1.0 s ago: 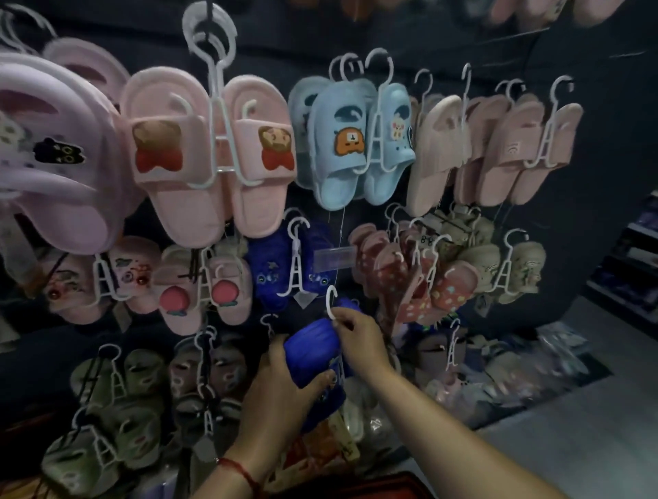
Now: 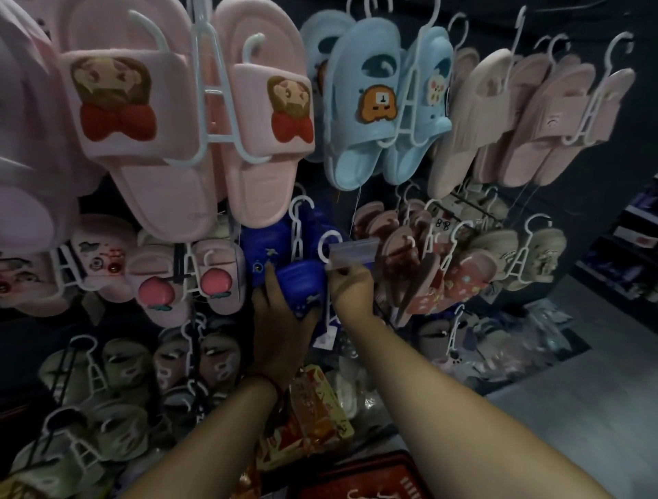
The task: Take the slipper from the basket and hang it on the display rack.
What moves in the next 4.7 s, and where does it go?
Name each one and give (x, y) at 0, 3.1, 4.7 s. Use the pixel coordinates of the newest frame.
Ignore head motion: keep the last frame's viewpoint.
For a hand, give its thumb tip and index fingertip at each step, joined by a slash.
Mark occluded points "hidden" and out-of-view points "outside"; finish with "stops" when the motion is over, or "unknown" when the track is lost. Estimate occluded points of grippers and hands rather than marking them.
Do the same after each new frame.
blue slippers on a hanger: (306, 288) hidden (319, 279)
cream strawberry slippers: hidden outside (610, 475)
white plastic slipper hanger: hidden (387, 492) (632, 391)
left hand: (318, 304)/(268, 263) outside (613, 447)/(602, 424)
right hand: (327, 263)/(323, 272) outside outside

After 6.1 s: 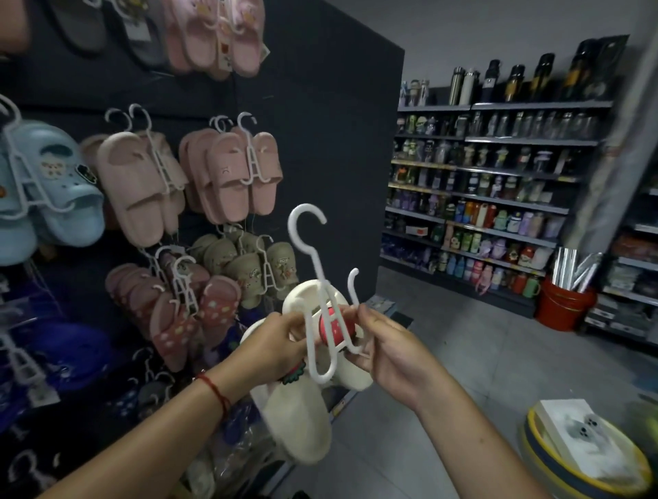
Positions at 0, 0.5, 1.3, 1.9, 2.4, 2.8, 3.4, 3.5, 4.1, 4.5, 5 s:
cream strawberry slippers: (306, 365) (352, 367) (379, 344) (381, 338) (347, 339) (346, 345) (339, 365) (337, 366) (325, 358) (311, 341) (319, 368)
white plastic slipper hanger: (327, 303) (370, 291) (378, 308) (366, 301) (351, 288) (326, 281) (350, 336) (348, 336) (311, 307) (307, 293) (326, 302)
left hand: (318, 342)/(313, 338) (368, 344)/(374, 321) (350, 306)/(333, 249) (355, 314)/(361, 264) (358, 349)/(355, 285) (340, 344)/(332, 285) (346, 407)/(355, 350) (344, 409)/(352, 352) (316, 379)/(316, 322) (301, 368)/(310, 313) (316, 392)/(332, 339)
right hand: (359, 305)/(337, 311) (406, 290)/(386, 300) (412, 311)/(401, 320) (402, 294)/(386, 305) (387, 296)/(366, 305) (400, 320)/(406, 298) (391, 291)/(403, 278) (385, 294)/(398, 281) (375, 317)/(385, 299) (399, 322)/(386, 309) (315, 285)/(314, 302)

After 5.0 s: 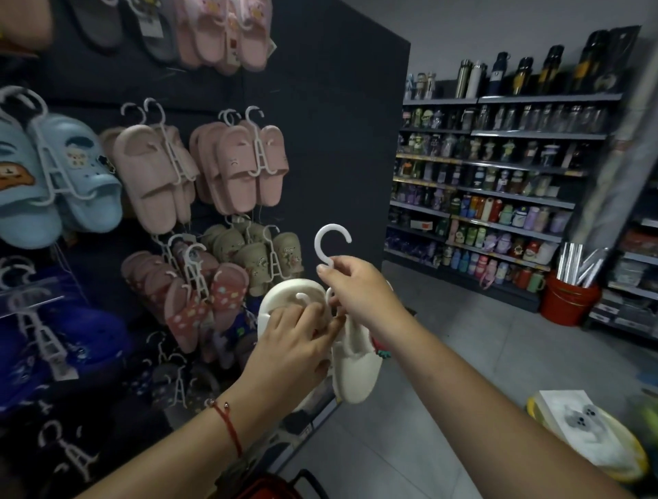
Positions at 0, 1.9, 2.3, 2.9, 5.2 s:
cream strawberry slippers: (324, 340) outside outside outside hidden
white plastic slipper hanger: (331, 283) outside outside outside hidden
left hand: (321, 364)/(336, 315) outside outside outside outside
right hand: (321, 264)/(320, 280) outside outside outside outside

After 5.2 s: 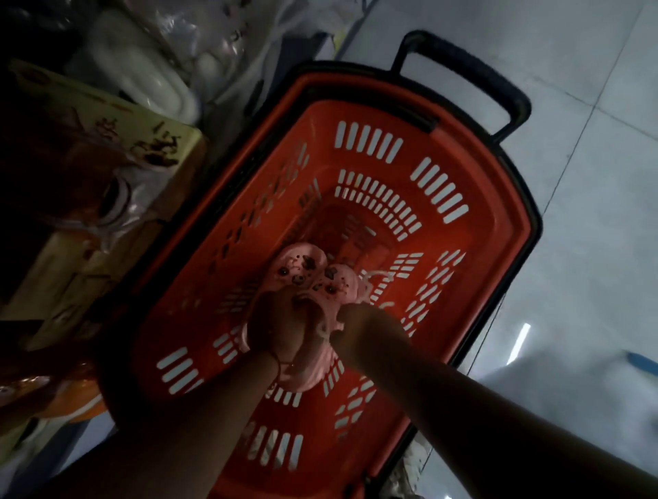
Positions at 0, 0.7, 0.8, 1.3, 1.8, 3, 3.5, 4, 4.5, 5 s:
pink clogs with space charms: (306, 309) (380, 270) hidden hidden hidden hidden hidden hidden hidden hidden
left hand: (313, 297)/(305, 295) (354, 236)/(370, 247) unknown

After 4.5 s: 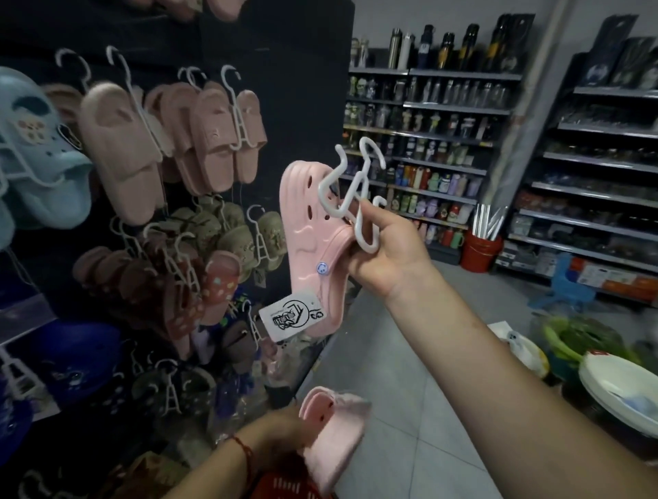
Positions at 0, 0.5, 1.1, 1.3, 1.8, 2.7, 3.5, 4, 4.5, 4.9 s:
pink clogs with space charms: (321, 309) (351, 338) (297, 332) (291, 327) (298, 330) (307, 327) (288, 338) (295, 334) (278, 337) (269, 343)
white plastic slipper hanger: (357, 196) (432, 251) (323, 322) (318, 321) (314, 325) (329, 302) (308, 323) (309, 352) (292, 343) (280, 321)
left hand: (325, 437)/(319, 428) (275, 363)/(273, 356) (249, 301)/(240, 276) (246, 290)/(231, 266) (259, 298)/(245, 261) (275, 332)/(259, 285) (289, 334)/(287, 324) (289, 357)/(284, 337) (274, 345)/(269, 337) (265, 332)/(260, 324)
right hand: (352, 203)/(337, 198) (426, 274)/(426, 261) (330, 337)/(320, 342) (321, 335)/(313, 342) (322, 335)/(311, 338) (337, 314)/(329, 309) (330, 319)/(316, 321) (349, 313)/(360, 286) (322, 321)/(325, 295) (310, 353)/(309, 324)

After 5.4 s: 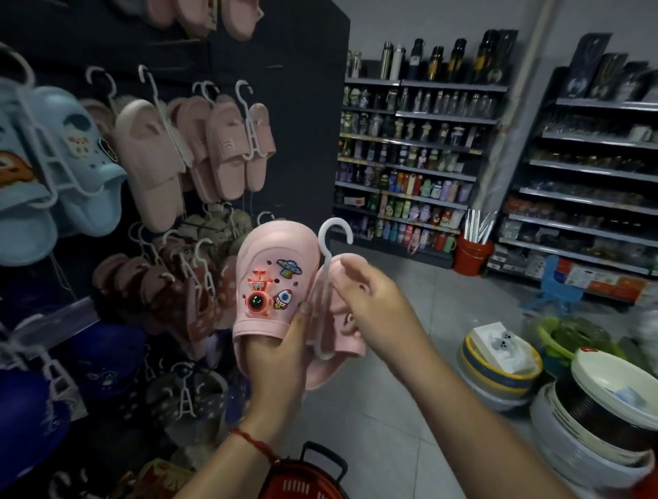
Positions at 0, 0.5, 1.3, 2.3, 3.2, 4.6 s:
pink clogs with space charms: (298, 303) (328, 293) (297, 332) outside hidden hidden
white plastic slipper hanger: (324, 293) (347, 282) (328, 311) outside hidden outside
left hand: (307, 305)/(288, 285) (301, 352)/(286, 332) (305, 387)/(273, 313) outside unknown
right hand: (335, 272)/(328, 263) (352, 238)/(349, 258) (318, 268)/(321, 289) outside unknown

